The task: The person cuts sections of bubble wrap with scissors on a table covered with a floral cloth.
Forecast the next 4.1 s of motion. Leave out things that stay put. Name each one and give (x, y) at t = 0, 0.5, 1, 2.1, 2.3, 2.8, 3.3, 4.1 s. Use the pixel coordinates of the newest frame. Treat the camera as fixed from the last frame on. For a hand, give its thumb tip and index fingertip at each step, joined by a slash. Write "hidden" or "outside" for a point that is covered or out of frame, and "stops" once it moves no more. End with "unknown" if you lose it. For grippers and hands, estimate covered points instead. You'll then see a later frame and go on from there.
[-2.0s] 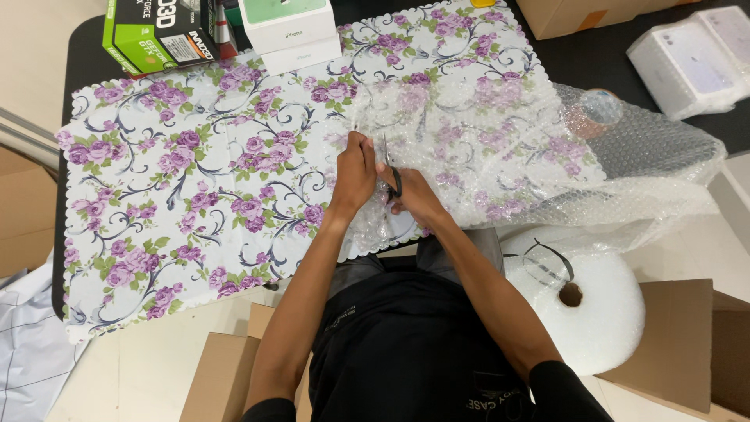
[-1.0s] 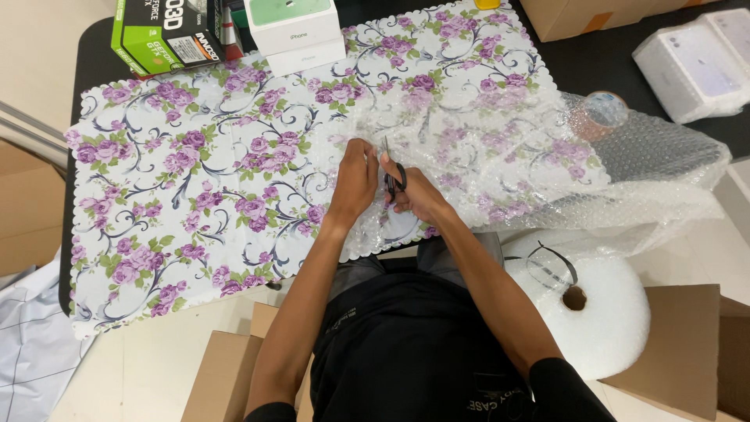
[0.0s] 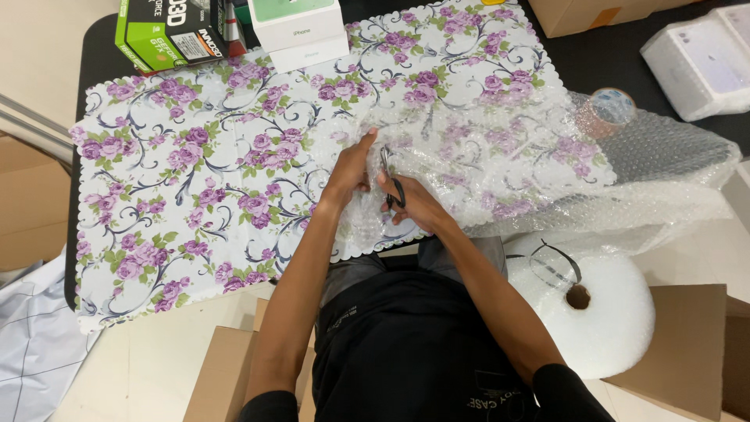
black-handled scissors: (390, 184) (397, 170) (393, 167) (393, 160) (395, 158) (398, 152) stops
large bubble wrap sheet: (530, 171) (534, 171) (533, 169) (534, 167) (535, 165) (536, 163) (535, 164) (571, 167)
small bubble wrap offcut: hidden hidden hidden hidden hidden hidden (370, 211) (343, 190)
left hand: (374, 129)/(371, 152) (376, 137)/(379, 131) (373, 140)/(380, 144) (373, 148)/(380, 155) (372, 150)/(380, 155) (380, 152)/(383, 160) (375, 158)/(384, 162) (345, 162)/(322, 154)
right hand: (375, 171)/(382, 195) (384, 152)/(387, 182) (376, 153)/(386, 182) (376, 146)/(386, 170) (375, 146)/(386, 168) (378, 143)/(389, 164) (378, 137)/(389, 160) (397, 163)/(406, 153)

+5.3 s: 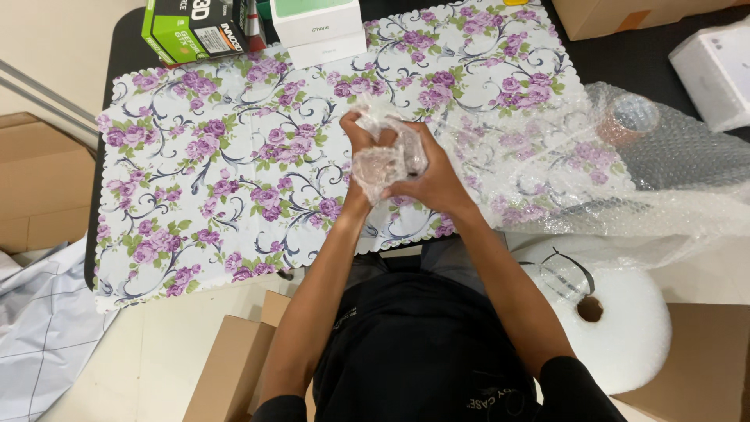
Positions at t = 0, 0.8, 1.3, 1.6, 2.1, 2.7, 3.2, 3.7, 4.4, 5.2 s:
large bubble wrap sheet: (592, 170) (592, 170) (592, 170) (592, 170) (592, 170) (592, 170) (592, 170) (592, 185) (606, 193) (528, 129)
small bubble wrap offcut: (384, 152) (423, 148) (277, 203) (264, 275) (248, 371) (265, 390) (265, 390) hidden hidden hidden
left hand: (394, 145)/(396, 117) (430, 176)/(409, 139) (226, 248)/(259, 246) (181, 348)/(217, 326) outside/(212, 417) (220, 415)/outside (209, 229)/(213, 230) (448, 178)/(449, 161) (477, 187)/(478, 183) (386, 176)/(346, 136)
right hand: (378, 196)/(393, 126) (415, 128)/(362, 134) (232, 293)/(190, 263) (162, 369)/(151, 381) outside (225, 395)/(214, 389) (253, 203)/(247, 198) (447, 200)/(470, 174) (537, 159)/(567, 128) (487, 10)/outside

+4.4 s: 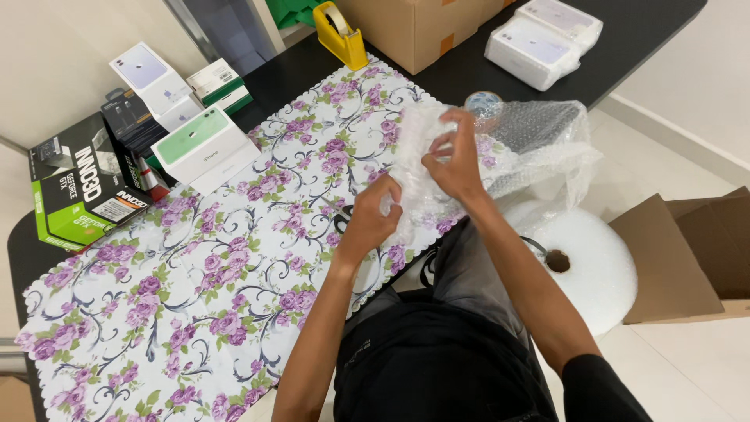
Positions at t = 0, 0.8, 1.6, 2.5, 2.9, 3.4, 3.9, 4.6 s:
large bubble wrap sheet: (492, 158) (380, 153) (285, 257) (333, 233) (327, 212) (311, 239) (311, 247) (306, 256)
left hand: (398, 203)/(395, 199) (316, 232)/(266, 217) (155, 294)/(161, 288) (306, 239)/(268, 214) (322, 240)/(283, 231) (324, 236)/(289, 223) (352, 253)/(293, 227) (365, 242)/(316, 218)
right hand: (430, 158)/(436, 126) (325, 74)/(316, 28) (350, 195)/(355, 182) (391, 172)/(402, 164) (396, 126)/(387, 120) (353, 197)/(358, 164) (352, 229)/(346, 172) (345, 185)/(340, 194)

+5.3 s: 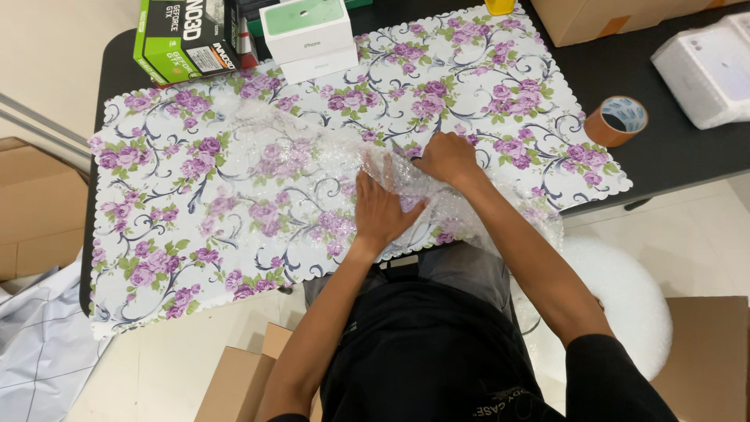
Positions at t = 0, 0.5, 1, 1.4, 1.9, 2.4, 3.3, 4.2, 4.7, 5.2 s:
black-handled scissors: (412, 158) (428, 147) (442, 142) (477, 95) (479, 129) (477, 132) (467, 142) (476, 157) (489, 157) (502, 183)
large bubble wrap sheet: (369, 188) (371, 195) (374, 188) (381, 196) (401, 171) (427, 165) (431, 171) (439, 171) (443, 176) (447, 173)
left hand: (429, 205)/(387, 163) (430, 210)/(408, 165) (431, 209)/(412, 171) (447, 201)/(425, 164) (463, 181)/(445, 148) (440, 191)/(418, 150) (391, 175)/(331, 144) (407, 174)/(406, 117) (449, 167)/(414, 127) (446, 165)/(409, 129)
right hand: (416, 163)/(427, 168) (432, 153)/(443, 152) (450, 149)/(459, 148) (466, 106)/(477, 108) (464, 151)/(492, 128) (474, 168)/(485, 119) (466, 176)/(480, 132) (470, 185)/(488, 140) (476, 172)/(502, 151) (488, 186)/(513, 181)

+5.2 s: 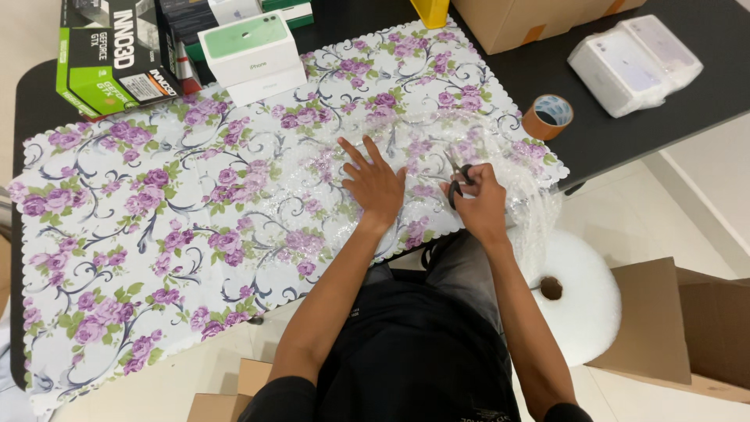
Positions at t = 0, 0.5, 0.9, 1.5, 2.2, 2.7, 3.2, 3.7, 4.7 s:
black-handled scissors: (457, 178) (445, 183) (435, 193) (448, 188) (430, 214) (424, 226) (419, 218) stops
large bubble wrap sheet: (404, 176) (400, 181) (394, 167) (404, 163) (410, 160) (415, 162) stops
left hand: (402, 169)/(363, 137) (404, 171)/(358, 148) (394, 163)/(349, 141) (425, 219)/(406, 180) (404, 191)/(400, 193) (401, 178)/(402, 182) (406, 186)/(407, 188) (406, 192)/(407, 192) (408, 198)/(407, 186)
right hand: (443, 184)/(466, 176) (435, 194)/(456, 178) (426, 210)/(439, 184) (429, 194)/(448, 183) (417, 207)/(419, 229) (410, 211)/(413, 237) (407, 200)/(411, 229) stops

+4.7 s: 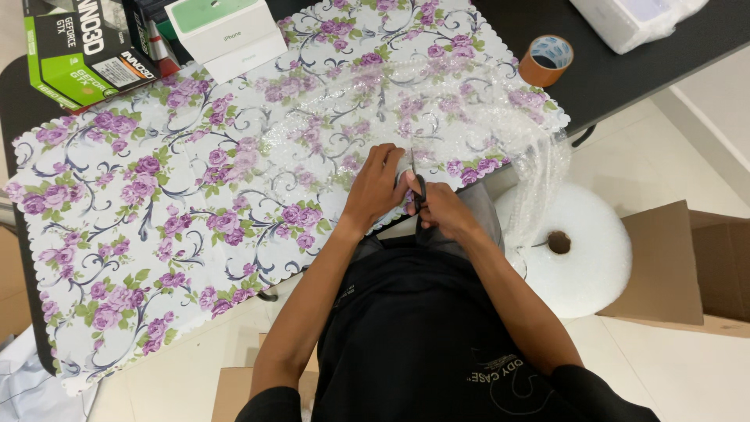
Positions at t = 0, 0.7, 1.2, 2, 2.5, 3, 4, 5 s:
black-handled scissors: (417, 185) (418, 180) (411, 179) (407, 172) (407, 165) (408, 159) (417, 165) (408, 150)
left hand: (405, 168)/(402, 156) (401, 166)/(404, 168) (397, 165)/(400, 167) (397, 173)/(399, 172) (399, 178)/(403, 176) (402, 181)/(406, 180) (386, 175)/(391, 158) (393, 175)/(398, 169)
right hand: (401, 172)/(409, 199) (405, 162)/(411, 196) (398, 165)/(404, 197) (392, 160)/(400, 188) (394, 154)/(401, 182) (392, 153)/(405, 178) (407, 145)/(408, 183) (395, 137)/(411, 165)

